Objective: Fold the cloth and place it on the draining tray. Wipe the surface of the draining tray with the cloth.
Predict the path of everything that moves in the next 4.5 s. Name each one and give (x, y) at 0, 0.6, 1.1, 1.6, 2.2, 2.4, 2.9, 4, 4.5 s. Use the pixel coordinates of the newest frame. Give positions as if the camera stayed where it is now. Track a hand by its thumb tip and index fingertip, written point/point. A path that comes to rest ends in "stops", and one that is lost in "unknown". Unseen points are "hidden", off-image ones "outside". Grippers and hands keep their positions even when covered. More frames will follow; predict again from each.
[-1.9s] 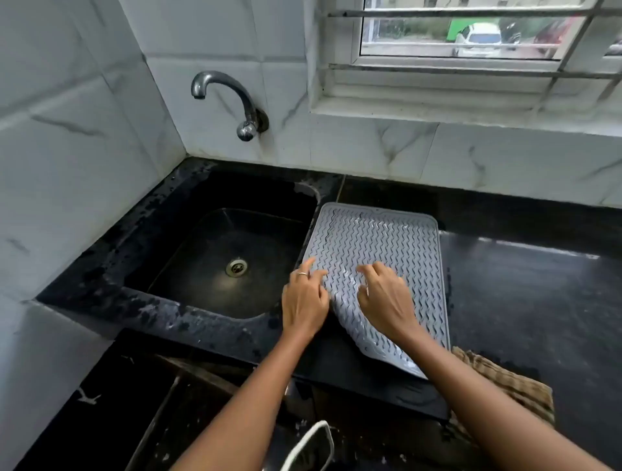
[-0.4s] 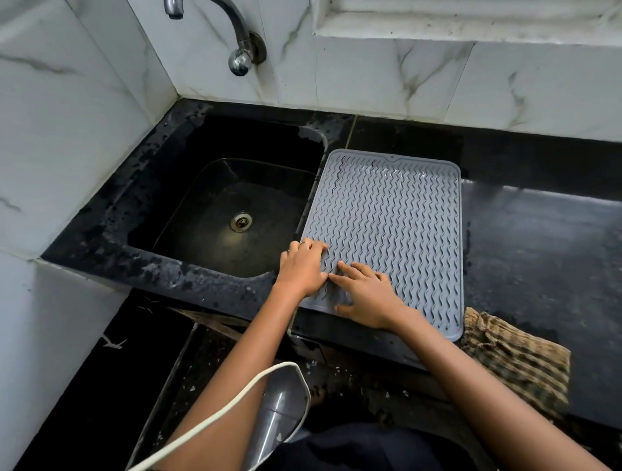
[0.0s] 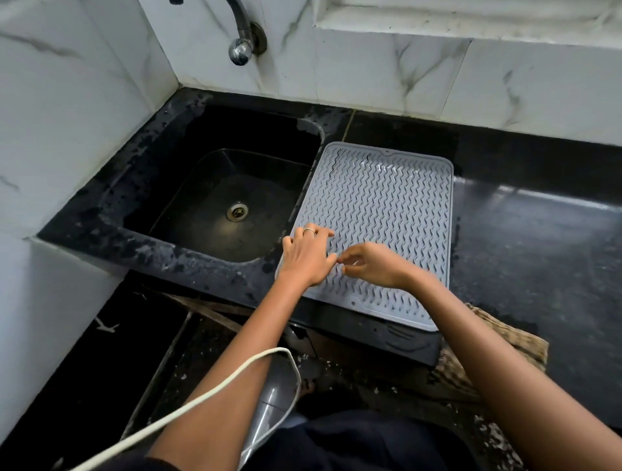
brown checked cloth: (496, 348) (520, 372) (519, 373) (537, 289) (398, 229) (395, 219) (401, 177) (411, 143) (445, 142)
left hand: (335, 250)/(331, 229) (474, 311)/(469, 287) (481, 331)/(456, 322) (455, 253)/(435, 246) (367, 228)/(357, 228) (386, 223)/(376, 192) (387, 185)/(388, 196) (392, 174)/(372, 154) (393, 174)/(373, 153)
right hand: (342, 269)/(336, 261) (481, 319)/(480, 306) (510, 365)/(506, 337) (503, 262)/(494, 246) (415, 219)/(414, 209) (402, 226)/(406, 206) (425, 192)/(427, 191) (395, 163)/(379, 137) (435, 163)/(415, 152)

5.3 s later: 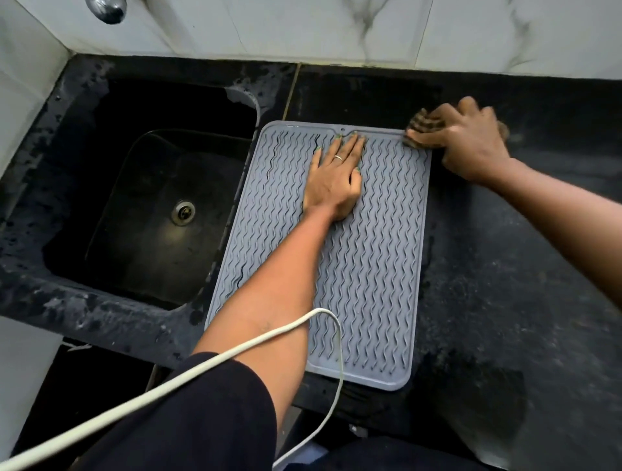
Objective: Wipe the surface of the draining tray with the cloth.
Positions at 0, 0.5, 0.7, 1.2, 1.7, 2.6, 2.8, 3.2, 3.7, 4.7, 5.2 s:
brown checked cloth: (442, 128) (400, 142) (402, 164) (396, 132) (388, 230) (392, 232) (382, 232) (399, 146) (369, 261) (381, 208) (372, 328)
left hand: (354, 168)/(358, 133) (360, 165)/(358, 134) (354, 165)/(357, 135) (352, 162)/(352, 134) (353, 160)/(351, 133) (355, 163)/(351, 134) (357, 163)/(352, 134) (355, 158)/(351, 133) (358, 165)/(352, 133) (339, 236)/(344, 200) (334, 242)/(336, 207)
right hand: (447, 147)/(415, 132) (387, 157)/(375, 127) (388, 169)/(376, 147) (398, 146)/(390, 120) (380, 239)/(369, 225) (384, 240)/(380, 223) (387, 227)/(386, 217) (387, 156)/(391, 126) (369, 254)/(365, 246) (390, 213)/(387, 188) (363, 339)/(361, 322)

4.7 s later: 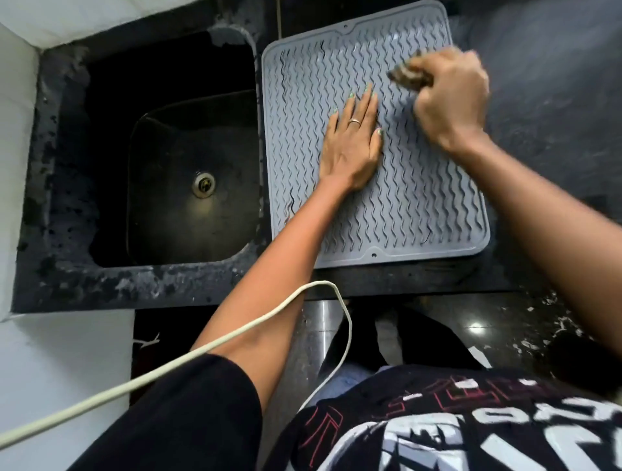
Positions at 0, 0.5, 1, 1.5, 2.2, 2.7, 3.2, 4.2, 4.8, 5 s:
brown checked cloth: (418, 75) (441, 197) (437, 146) (437, 213) (430, 125) (374, 28) (378, 122) (371, 85) (396, 184) (372, 129)
left hand: (377, 129)/(372, 92) (374, 138)/(366, 102) (373, 140)/(367, 104) (373, 135)/(371, 102) (342, 61)/(331, 34) (327, 56)/(323, 26) (327, 56)/(323, 25) (324, 55)/(322, 27) (324, 55)/(324, 33) (323, 60)/(325, 62)
right hand: (432, 72)/(418, 53) (436, 209)/(426, 200) (430, 166)/(418, 137) (447, 203)/(414, 193) (401, 134)/(401, 107) (344, 31)/(349, 0) (366, 126)/(361, 123) (343, 22)/(366, 12) (370, 182)/(384, 186) (357, 89)/(368, 102)

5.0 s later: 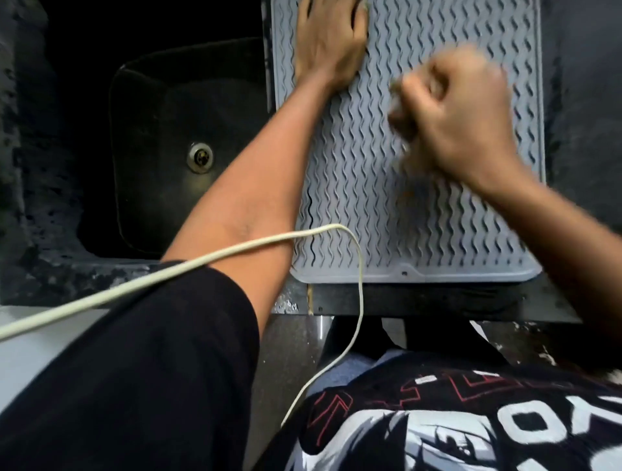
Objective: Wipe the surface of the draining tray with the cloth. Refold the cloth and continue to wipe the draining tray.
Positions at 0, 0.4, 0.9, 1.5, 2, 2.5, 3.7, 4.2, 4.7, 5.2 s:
brown checked cloth: (420, 121) (416, 60) (415, 219) (437, 278) (447, 177) (435, 162) (452, 146) (414, 90) (362, 3) (382, 11)
left hand: (355, 10)/(355, 10) (360, 60)/(346, 13) (364, 69)/(349, 23) (367, 118)/(349, 73) (369, 126)/(393, 142) (372, 173)/(379, 172) (429, 138)/(418, 88) (398, 45)/(394, 99) (330, 26)/outside (308, 32)/outside
right hand: (408, 66)/(418, 83) (388, 68)/(407, 43) (391, 193)/(405, 209) (409, 301)/(418, 298) (442, 178)/(470, 97) (492, 178)/(460, 93) (449, 149)/(419, 116) (388, 121)/(416, 28) (333, 27)/outside (344, 10)/outside

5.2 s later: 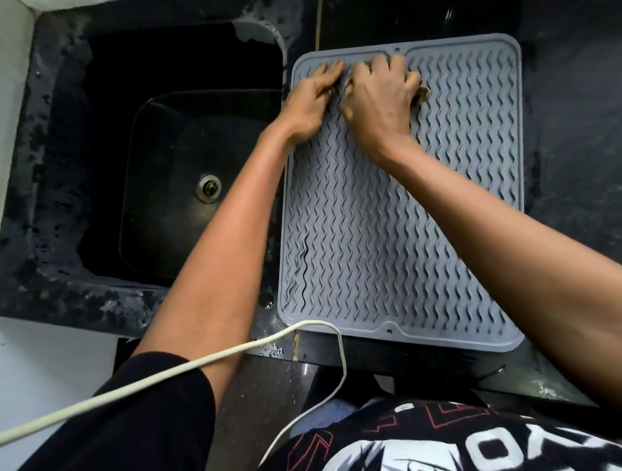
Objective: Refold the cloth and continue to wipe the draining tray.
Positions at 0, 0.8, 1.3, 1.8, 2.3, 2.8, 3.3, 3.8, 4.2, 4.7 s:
brown checked cloth: (387, 93) (371, 85) (368, 218) (369, 148) (375, 139) (364, 267) (359, 178) (356, 310) (342, 295) (361, 173)
left hand: (322, 101)/(334, 70) (295, 41)/(315, 56) (294, 38)/(317, 55) (315, 53)/(335, 77) (335, 97)/(326, 83) (335, 125)/(323, 98) (334, 160)/(336, 121) (335, 158)/(336, 119) (336, 156)/(338, 116) (299, 96)/(313, 85)
right hand: (354, 89)/(361, 69) (335, 98)/(350, 68) (332, 217)/(340, 213) (346, 147)/(354, 135) (347, 150)/(372, 112) (350, 267)/(358, 248) (342, 187)/(355, 155) (334, 307)/(349, 299) (327, 296)/(337, 279) (350, 181)/(355, 149)

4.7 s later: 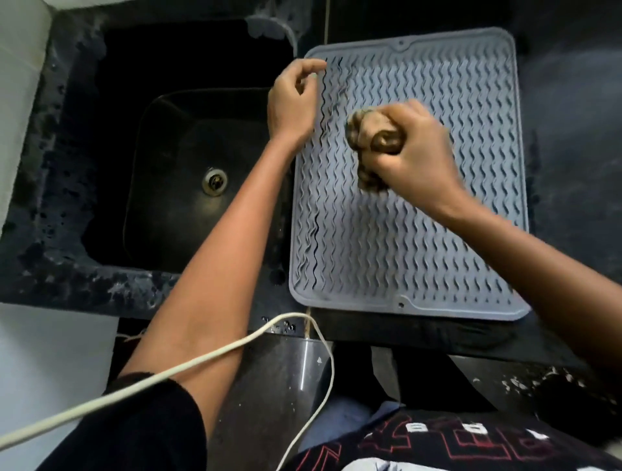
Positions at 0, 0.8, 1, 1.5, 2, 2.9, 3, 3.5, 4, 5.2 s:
brown checked cloth: (373, 144) (366, 7) (363, 78) (400, 42) (401, 39) (321, 83) (319, 89) (304, 189) (313, 211) (320, 272)
left hand: (311, 78)/(325, 69) (307, 55)/(317, 51) (336, 75)/(331, 60) (360, 122)/(348, 111) (338, 67)/(327, 65) (318, 48)/(324, 51) (322, 49)/(326, 53) (336, 45)/(329, 55) (340, 102)/(330, 59) (321, 119)/(330, 82)
right hand: (364, 150)/(367, 122) outside (367, 62)/(360, 47) (393, 40)/(398, 24) (404, 46)/(395, 27) (309, 72)/(305, 57) (311, 85)/(303, 64) (291, 177)/(294, 177) (307, 206)/(307, 192) (319, 273)/(300, 250)

